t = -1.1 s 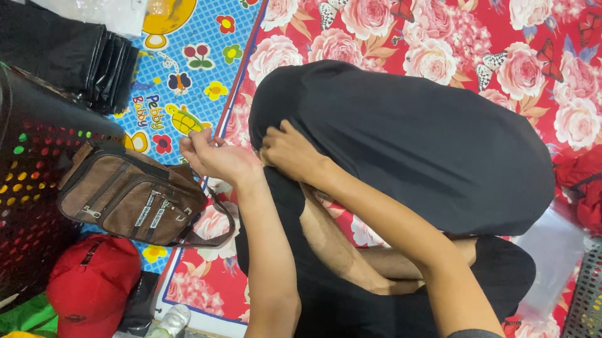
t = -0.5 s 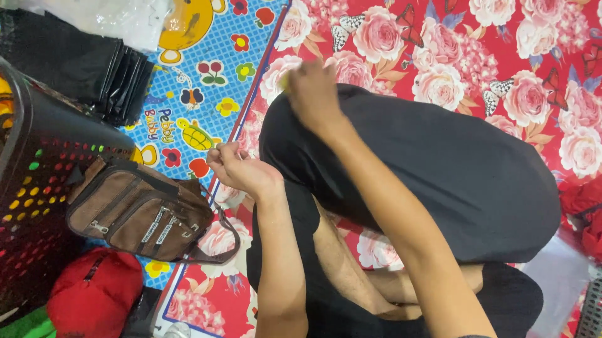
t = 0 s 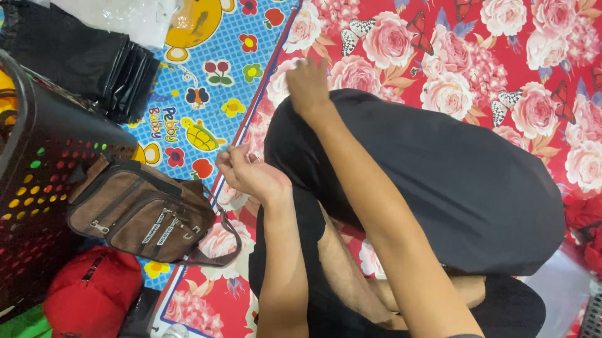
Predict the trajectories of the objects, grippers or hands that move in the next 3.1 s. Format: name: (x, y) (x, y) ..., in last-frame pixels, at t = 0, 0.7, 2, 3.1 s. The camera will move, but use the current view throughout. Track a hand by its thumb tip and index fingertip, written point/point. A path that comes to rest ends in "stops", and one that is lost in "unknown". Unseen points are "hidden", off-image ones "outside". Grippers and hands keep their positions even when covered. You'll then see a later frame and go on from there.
small yellow tape roll: hidden hidden (340, 100) (543, 265)
left hand: (243, 142)/(227, 154) (246, 145)/(240, 143) (262, 137)/(245, 138) (397, 205)/(390, 210)
right hand: (292, 86)/(293, 80) (298, 69)/(301, 67) (352, 104)/(354, 99) (538, 265)/(566, 268)

